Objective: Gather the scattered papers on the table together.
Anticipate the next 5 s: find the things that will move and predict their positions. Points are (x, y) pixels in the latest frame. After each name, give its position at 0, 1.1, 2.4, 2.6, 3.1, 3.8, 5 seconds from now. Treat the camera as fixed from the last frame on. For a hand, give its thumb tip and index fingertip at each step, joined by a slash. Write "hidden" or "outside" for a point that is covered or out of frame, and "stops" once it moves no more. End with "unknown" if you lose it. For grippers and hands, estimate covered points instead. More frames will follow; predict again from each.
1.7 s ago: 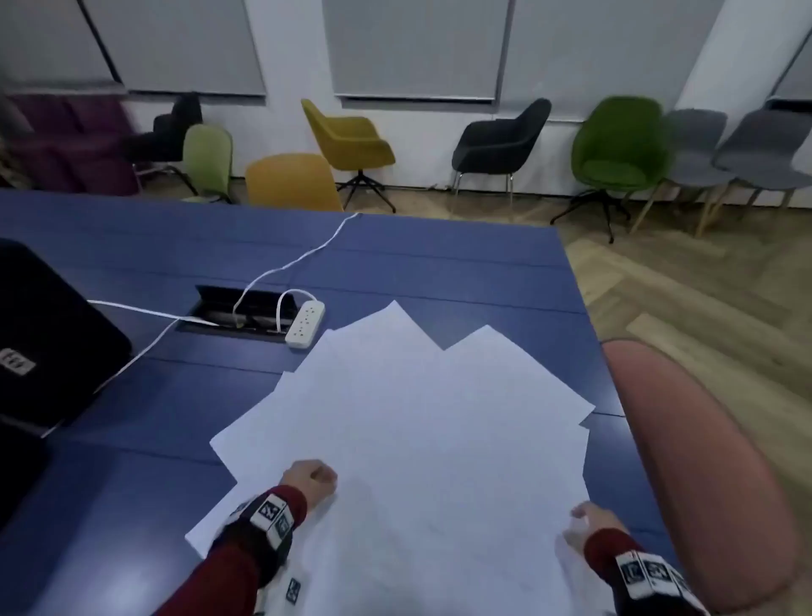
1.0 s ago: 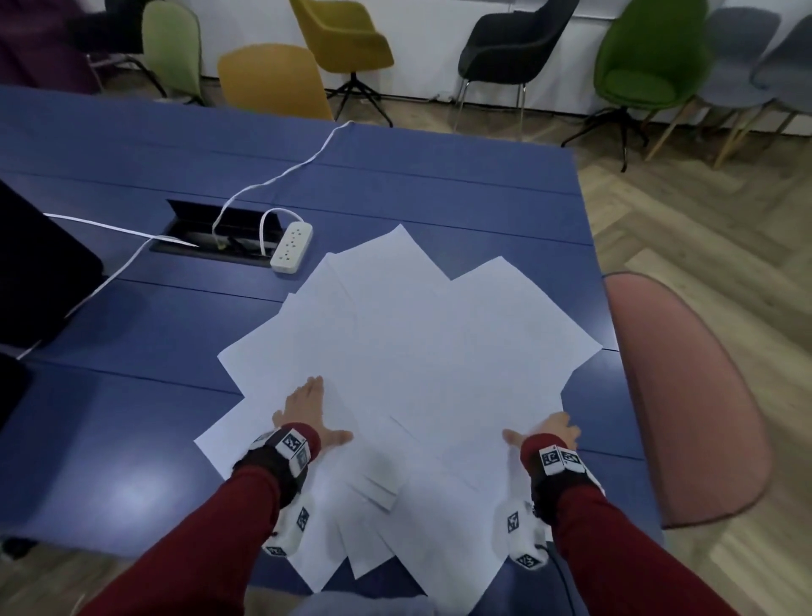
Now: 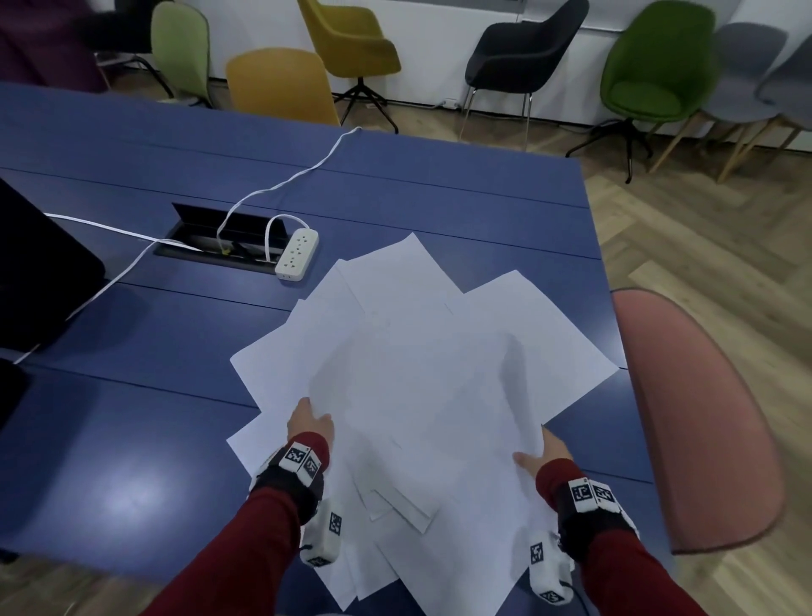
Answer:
stack of white paper sheets: (425, 419) (437, 424) (440, 425) (438, 423) (448, 426) (421, 428) (425, 412)
left hand: (323, 418)/(318, 412) (349, 427)/(341, 413) (345, 431)/(342, 423) (357, 432)/(354, 426) (396, 438)/(394, 432) (308, 450)/(251, 463) (341, 437)/(328, 431)
right hand: (516, 457)/(527, 437) (593, 427)/(586, 435) (569, 449)/(590, 468) (547, 434)/(543, 444) (528, 468)/(551, 458) (516, 481)/(528, 476) (538, 430)/(544, 405)

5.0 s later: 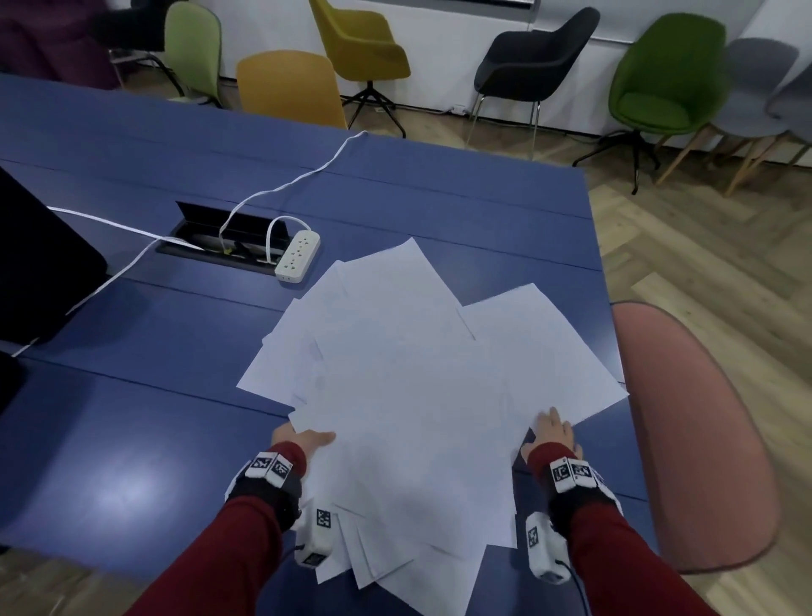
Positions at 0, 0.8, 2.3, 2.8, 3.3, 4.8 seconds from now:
stack of white paper sheets: (419, 419) (423, 438) (428, 426) (426, 435) stops
left hand: (333, 442)/(320, 435) (341, 440)/(345, 434) (334, 405)/(321, 378) (328, 431)/(344, 397) (333, 430)/(346, 405) (373, 422)/(341, 394)
right hand: (532, 442)/(539, 417) (532, 451)/(552, 436) (517, 436)/(527, 433) (500, 449)/(514, 444) (492, 438)/(525, 438) (494, 434)/(521, 422)

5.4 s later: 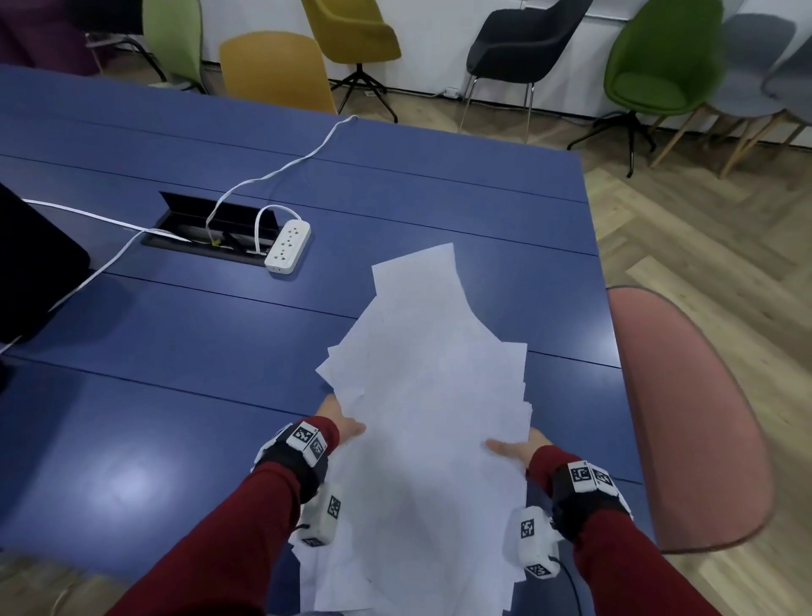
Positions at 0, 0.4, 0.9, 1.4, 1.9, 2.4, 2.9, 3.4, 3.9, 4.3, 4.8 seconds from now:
stack of white paper sheets: (425, 438) (420, 438) (429, 460) (430, 444) (422, 439) (425, 437) (434, 447) (433, 440) (408, 450) (421, 449) (417, 451)
left hand: (364, 428)/(341, 402) (362, 443)/(353, 408) (341, 453)/(338, 436) (359, 417)/(346, 406) (366, 427)/(333, 410) (364, 428)/(352, 417) (367, 434)/(358, 423) (368, 424)/(354, 411) (345, 438)/(335, 423) (337, 440)/(326, 431) (361, 446)/(343, 431)
right hand: (487, 445)/(497, 430) (518, 355)/(518, 348) (555, 405)/(555, 410) (526, 428)/(540, 420) (479, 432)/(510, 427) (478, 426)/(499, 425) (478, 427)/(511, 423) (504, 444)/(519, 431) (506, 405)/(500, 406) (537, 429)/(541, 431) (485, 430)/(503, 427)

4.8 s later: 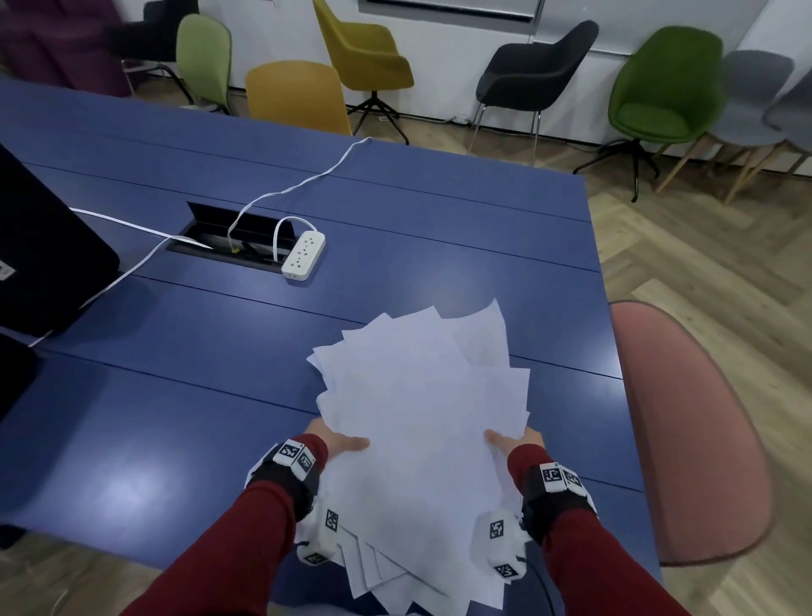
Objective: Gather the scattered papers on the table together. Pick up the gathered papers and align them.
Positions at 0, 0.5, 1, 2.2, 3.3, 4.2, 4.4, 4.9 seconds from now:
stack of white paper sheets: (421, 451) (420, 398) (420, 448) (459, 278) (457, 291) (452, 294) (446, 312) (456, 316)
left hand: (368, 443)/(351, 429) (350, 421)/(336, 404) (352, 445)/(344, 430) (377, 333)/(352, 321) (386, 334)/(356, 340) (403, 326)/(375, 311) (395, 317)/(361, 316) (411, 339)/(376, 315)
right hand: (488, 432)/(505, 431) (484, 431)/(504, 427) (466, 457)/(489, 450) (518, 352)/(528, 338) (518, 347)/(537, 329) (500, 328)/(518, 310) (499, 340)/(519, 336) (504, 348)/(534, 345)

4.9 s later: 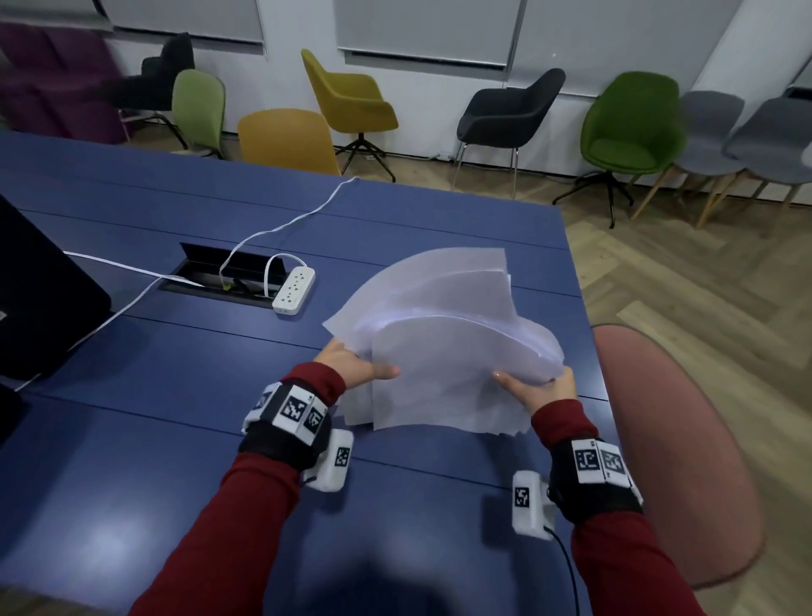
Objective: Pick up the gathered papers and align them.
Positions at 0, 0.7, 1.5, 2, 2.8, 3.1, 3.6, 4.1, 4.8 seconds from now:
stack of white paper sheets: (441, 345) (454, 353) (464, 363) (464, 346) (470, 366) (479, 366) (470, 353) (477, 368) (471, 359)
left hand: (399, 369)/(365, 346) (420, 368)/(399, 336) (425, 276)/(410, 298) (427, 339)/(397, 282) (368, 339)/(362, 341) (353, 341)/(353, 339) (284, 309)/(283, 309) (353, 344)/(363, 336) (294, 343)/(303, 328)
right hand: (489, 375)/(517, 370) (492, 379)/(509, 357) (496, 375)/(510, 369) (511, 352)/(524, 343) (528, 356)/(531, 353) (552, 347)/(559, 336) (545, 332)/(552, 321) (543, 341)/(550, 330) (570, 326)/(575, 316)

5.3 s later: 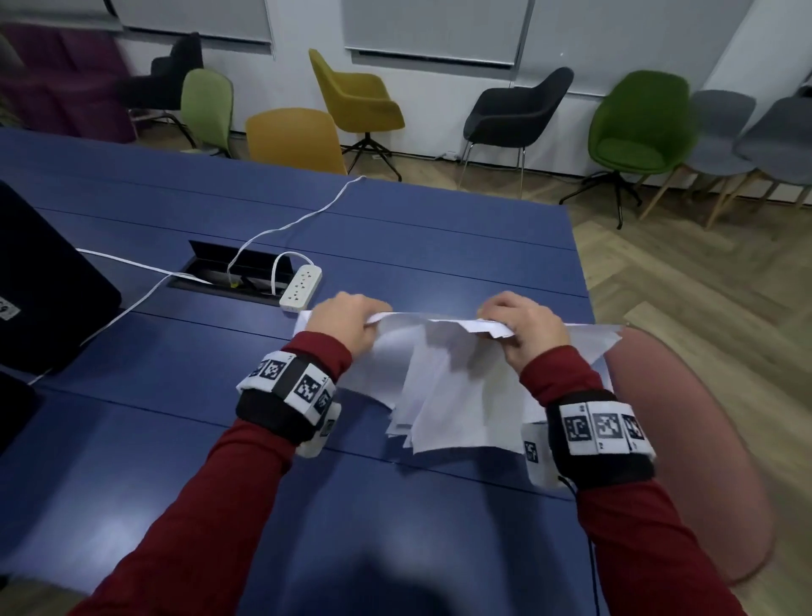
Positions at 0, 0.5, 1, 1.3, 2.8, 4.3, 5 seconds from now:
stack of white paper sheets: (459, 375) (458, 362) (452, 299) (463, 324) (455, 350) (482, 360) (456, 323)
left hand: (369, 327)/(382, 327) (383, 307)/(380, 305) (384, 360)/(383, 322) (345, 303)/(345, 282) (402, 375)/(398, 344) (281, 218)/(289, 235) (430, 297)/(411, 301)
right hand: (501, 337)/(478, 330) (509, 336)/(492, 323) (531, 297)/(536, 281) (538, 320)/(565, 285) (524, 364)/(526, 353) (542, 357)/(550, 344) (522, 308)/(527, 294)

